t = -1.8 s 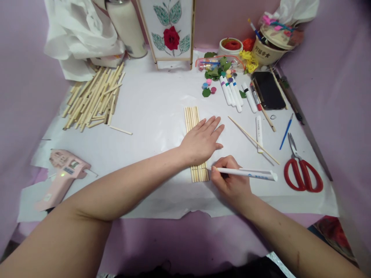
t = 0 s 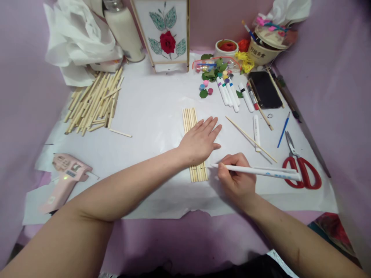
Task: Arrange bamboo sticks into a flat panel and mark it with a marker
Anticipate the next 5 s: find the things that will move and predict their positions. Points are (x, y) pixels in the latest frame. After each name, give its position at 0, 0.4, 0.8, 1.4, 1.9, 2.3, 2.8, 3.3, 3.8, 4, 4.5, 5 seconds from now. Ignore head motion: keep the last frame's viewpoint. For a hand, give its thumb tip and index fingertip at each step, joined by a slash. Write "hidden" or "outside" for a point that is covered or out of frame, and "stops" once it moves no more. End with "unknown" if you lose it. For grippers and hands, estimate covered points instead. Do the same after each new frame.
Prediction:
white marker pen: (254, 171) (271, 172) (287, 166) (244, 80) (206, 102) (204, 105) (202, 106) stops
right hand: (219, 166)/(223, 169) (232, 163)/(234, 163) (246, 151)/(247, 149) (216, 88)/(214, 93) (195, 110)/(198, 110) (193, 113)/(196, 113) (192, 114)/(194, 115) stops

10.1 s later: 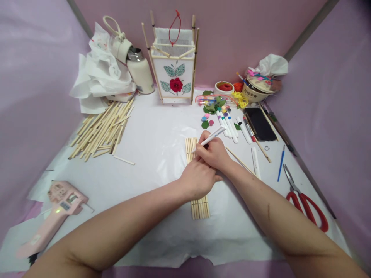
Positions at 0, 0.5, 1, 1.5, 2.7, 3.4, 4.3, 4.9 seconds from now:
white marker pen: (208, 140) (210, 139) (208, 140) (210, 140) (210, 138) (216, 140) (213, 143) (214, 143)

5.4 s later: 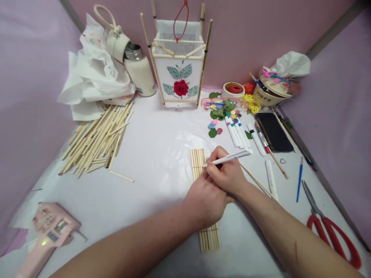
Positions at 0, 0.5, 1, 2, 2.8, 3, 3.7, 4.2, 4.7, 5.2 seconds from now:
right hand: (210, 165)/(213, 166) (213, 163)/(216, 164) (211, 165)/(214, 165) (212, 164)/(216, 165) stops

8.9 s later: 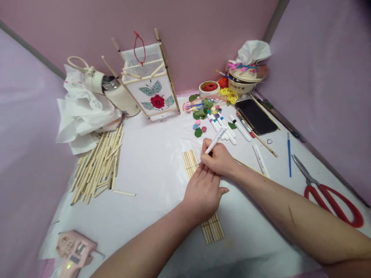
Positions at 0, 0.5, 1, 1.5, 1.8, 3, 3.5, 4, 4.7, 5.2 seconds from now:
white marker pen: (213, 144) (210, 151) (211, 152) (211, 151) (210, 153) stops
left hand: (228, 188)/(221, 172) (229, 189)/(220, 175) (229, 189)/(219, 177) (229, 189)/(219, 177) (229, 189)/(219, 177) (229, 189)/(224, 177) (229, 188)/(224, 180) stops
right hand: (204, 157)/(206, 156) (202, 160)/(203, 161) (201, 161)/(202, 161) (201, 161)/(203, 161) (200, 162)/(202, 162) (198, 160)/(200, 163) stops

